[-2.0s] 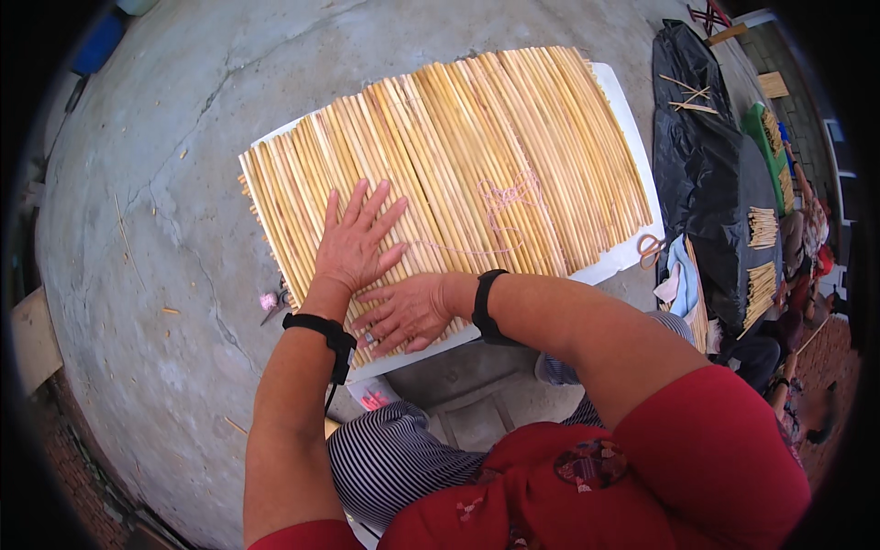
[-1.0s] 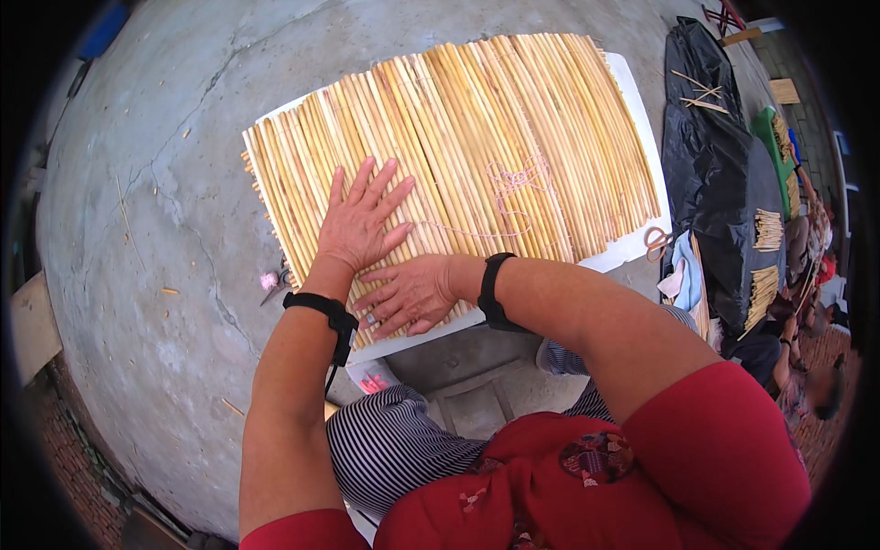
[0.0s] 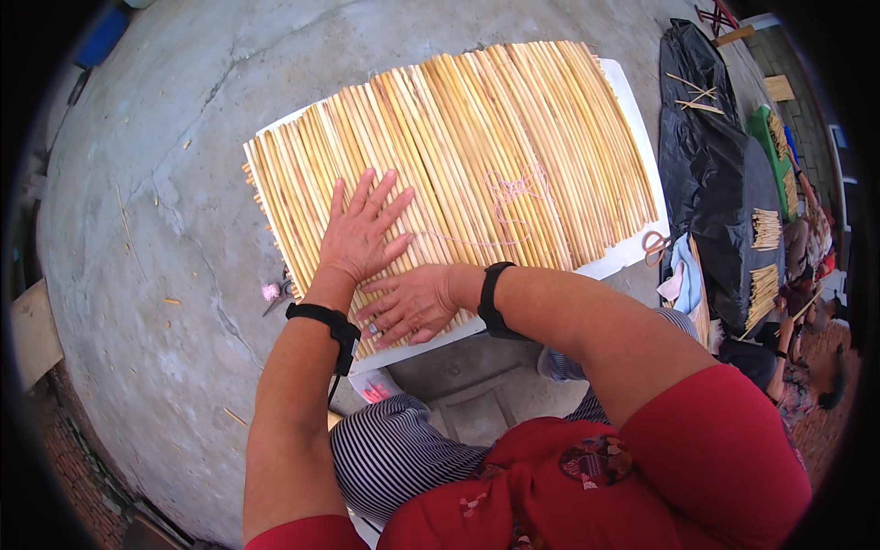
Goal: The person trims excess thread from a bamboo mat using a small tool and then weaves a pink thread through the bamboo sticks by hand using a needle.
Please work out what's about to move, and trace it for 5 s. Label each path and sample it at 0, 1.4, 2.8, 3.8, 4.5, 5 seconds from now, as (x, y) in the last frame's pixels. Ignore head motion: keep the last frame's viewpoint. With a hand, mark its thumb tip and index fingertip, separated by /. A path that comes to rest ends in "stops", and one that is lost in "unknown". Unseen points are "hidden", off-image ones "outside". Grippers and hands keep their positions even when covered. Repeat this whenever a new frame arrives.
left hand: (407, 233)/(410, 186) (415, 166)/(395, 140) (392, 90)/(376, 79) (406, 129)/(370, 91) (399, 126)/(357, 93) (430, 164)/(430, 121)

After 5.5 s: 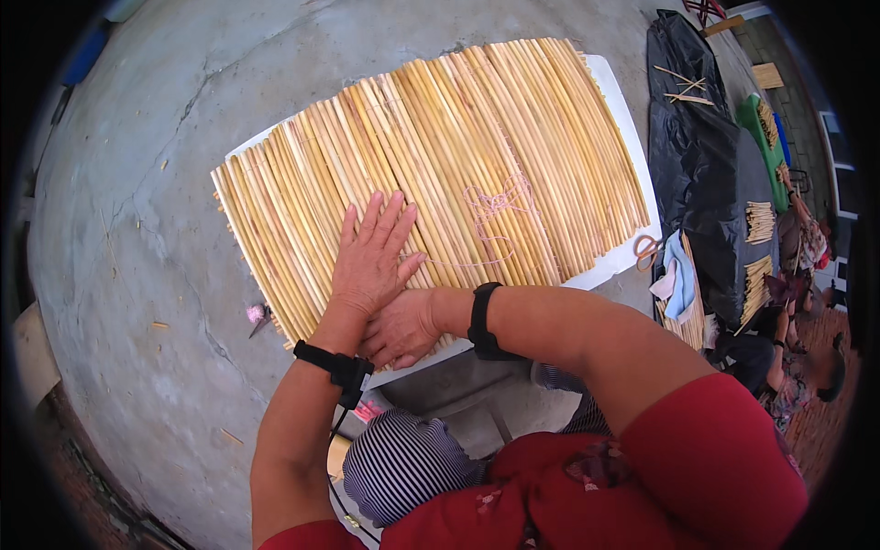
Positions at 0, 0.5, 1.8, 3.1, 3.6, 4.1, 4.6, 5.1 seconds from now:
right hand: (395, 366)/(370, 367) (389, 319)/(381, 300) (394, 189)/(381, 152) (376, 166)/(358, 129) stops

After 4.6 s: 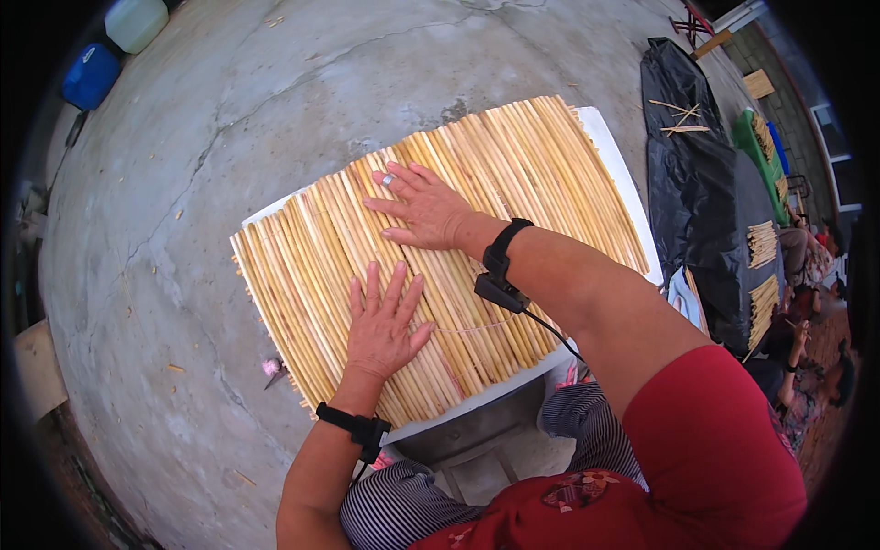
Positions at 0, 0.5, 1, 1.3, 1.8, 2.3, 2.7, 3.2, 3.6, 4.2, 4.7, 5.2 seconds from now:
left hand: (429, 322)/(417, 275) (433, 321)/(420, 274) (431, 319)/(415, 269) (430, 319)/(399, 262) (417, 305)/(390, 258) (372, 270)/(375, 251) (375, 255)/(377, 250) (383, 241)/(363, 206) (385, 241)/(345, 207) (385, 240)/(356, 207) stops

